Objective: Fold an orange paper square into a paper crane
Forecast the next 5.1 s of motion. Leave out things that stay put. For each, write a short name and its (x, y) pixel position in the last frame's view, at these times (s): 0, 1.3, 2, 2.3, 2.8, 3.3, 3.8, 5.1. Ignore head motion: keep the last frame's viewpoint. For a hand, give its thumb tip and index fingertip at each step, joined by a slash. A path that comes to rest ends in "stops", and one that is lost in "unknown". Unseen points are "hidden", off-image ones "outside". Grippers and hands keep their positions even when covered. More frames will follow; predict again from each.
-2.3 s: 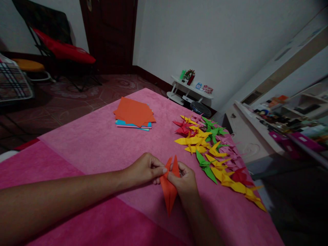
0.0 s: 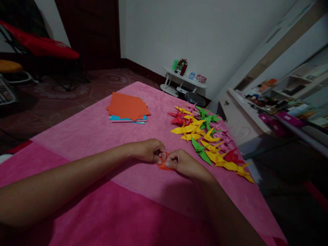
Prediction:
left hand: (159, 163)/(164, 164) (163, 167)/(159, 164) (152, 158)/(157, 163) (152, 160)/(153, 161) (158, 163)/(152, 159) (162, 166)/(155, 157) stops
right hand: (165, 164)/(169, 170) (174, 169)/(173, 170) (165, 168)/(173, 169) (166, 167)/(173, 168) (166, 168)/(173, 169) (170, 169)/(172, 170) (175, 170)/(174, 169) (181, 173)/(180, 172)

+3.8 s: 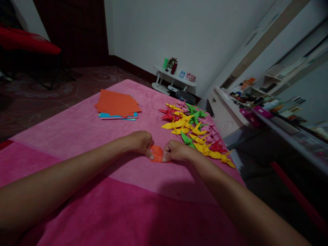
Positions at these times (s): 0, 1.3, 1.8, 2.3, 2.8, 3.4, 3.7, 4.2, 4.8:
left hand: (152, 160)/(146, 151) (155, 159)/(145, 151) (155, 160)/(147, 152) (154, 159)/(147, 151) (146, 154)/(142, 151) (139, 148)/(137, 148) (140, 133)/(136, 137) (149, 167)/(156, 160) (148, 161)/(151, 162)
right hand: (166, 161)/(165, 161) (172, 164)/(170, 163) (159, 160)/(156, 161) (159, 160)/(155, 166) (158, 164)/(154, 168) (158, 164)/(155, 167) (158, 164)/(154, 169) (179, 158)/(176, 157) (166, 162)/(165, 168)

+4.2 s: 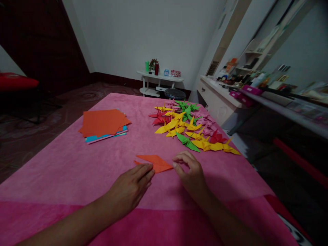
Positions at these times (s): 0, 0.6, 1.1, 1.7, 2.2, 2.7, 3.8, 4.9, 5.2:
left hand: (148, 181)/(155, 171) (145, 176)/(150, 175) (147, 172)/(152, 169) (149, 169)/(154, 164) (150, 167)/(153, 163) (151, 166)/(152, 164) (151, 167)/(154, 166) (148, 165)/(146, 169) (148, 165)/(145, 168)
right hand: (177, 163)/(175, 163) (166, 170)/(166, 177) (166, 171)/(163, 174) (161, 168)/(158, 168) (161, 170)/(157, 164) (159, 170)/(155, 163) (158, 166)/(157, 168) (159, 165)/(161, 168) (160, 165)/(161, 168)

